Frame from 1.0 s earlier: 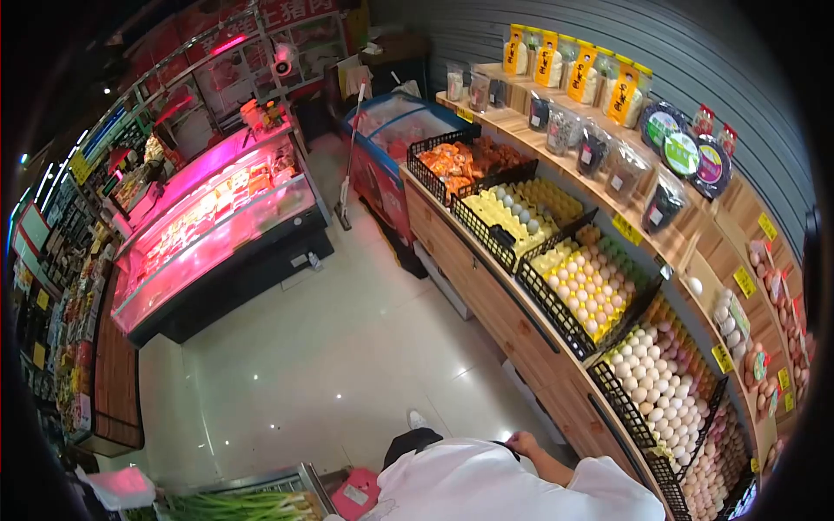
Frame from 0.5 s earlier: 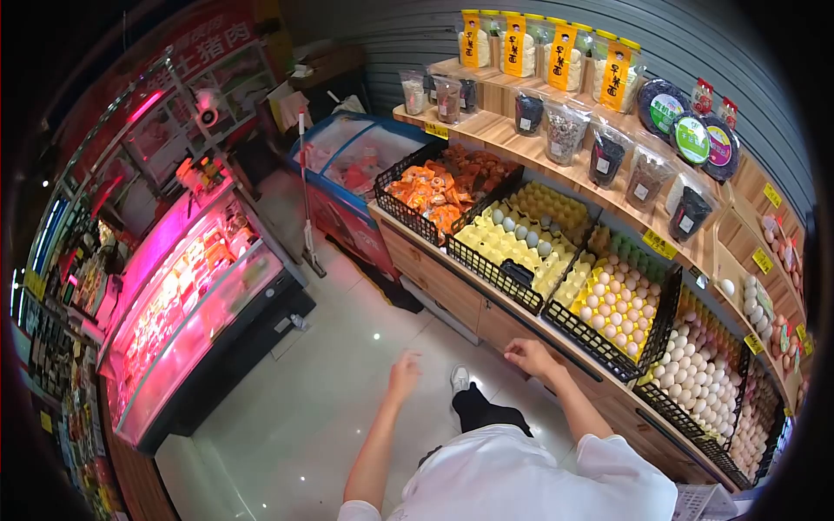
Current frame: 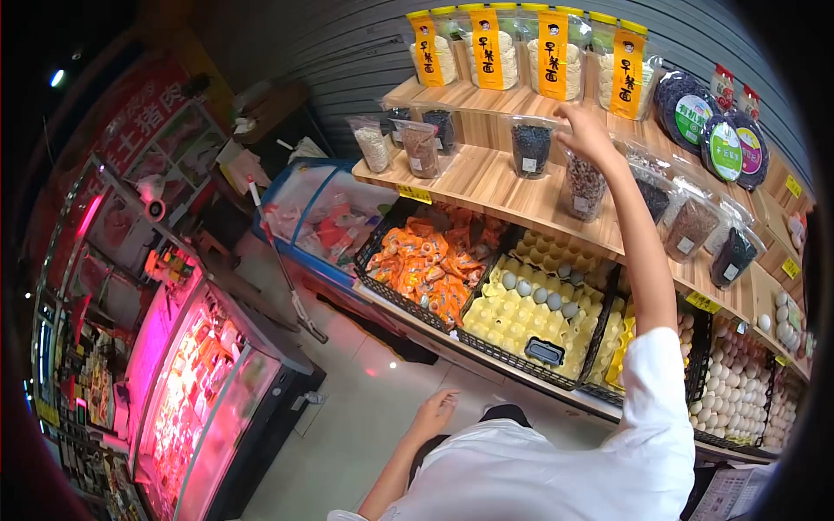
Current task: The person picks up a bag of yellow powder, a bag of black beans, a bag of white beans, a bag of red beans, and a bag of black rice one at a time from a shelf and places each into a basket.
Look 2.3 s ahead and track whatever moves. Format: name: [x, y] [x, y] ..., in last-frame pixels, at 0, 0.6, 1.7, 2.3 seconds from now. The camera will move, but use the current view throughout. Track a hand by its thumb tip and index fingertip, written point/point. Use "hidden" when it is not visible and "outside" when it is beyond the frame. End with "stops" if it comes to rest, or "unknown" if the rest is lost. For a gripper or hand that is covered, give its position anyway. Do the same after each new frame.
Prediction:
clear bag of black beans: [530, 147] [508, 142] outside outside
left hand: [456, 405]/[458, 392] [383, 312]/[389, 306] outside outside
right hand: [558, 135]/[558, 120] [518, 115]/[516, 110] outside outside

